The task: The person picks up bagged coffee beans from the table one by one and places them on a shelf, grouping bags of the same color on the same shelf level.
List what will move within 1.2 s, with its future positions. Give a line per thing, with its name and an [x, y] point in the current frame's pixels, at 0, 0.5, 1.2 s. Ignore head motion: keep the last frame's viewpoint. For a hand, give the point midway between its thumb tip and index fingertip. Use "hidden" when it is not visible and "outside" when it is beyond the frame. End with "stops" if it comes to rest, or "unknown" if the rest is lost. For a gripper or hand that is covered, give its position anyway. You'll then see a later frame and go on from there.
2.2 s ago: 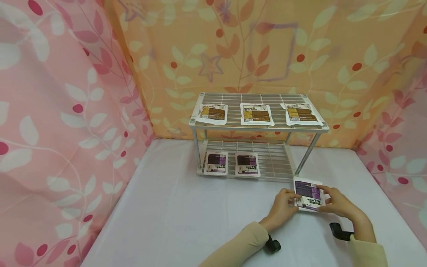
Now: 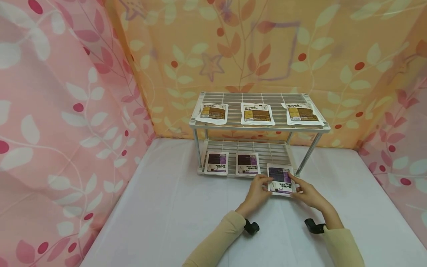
purple and white coffee bag: [282, 180] [280, 175] [280, 170]
left hand: [272, 187] [270, 183] [272, 178]

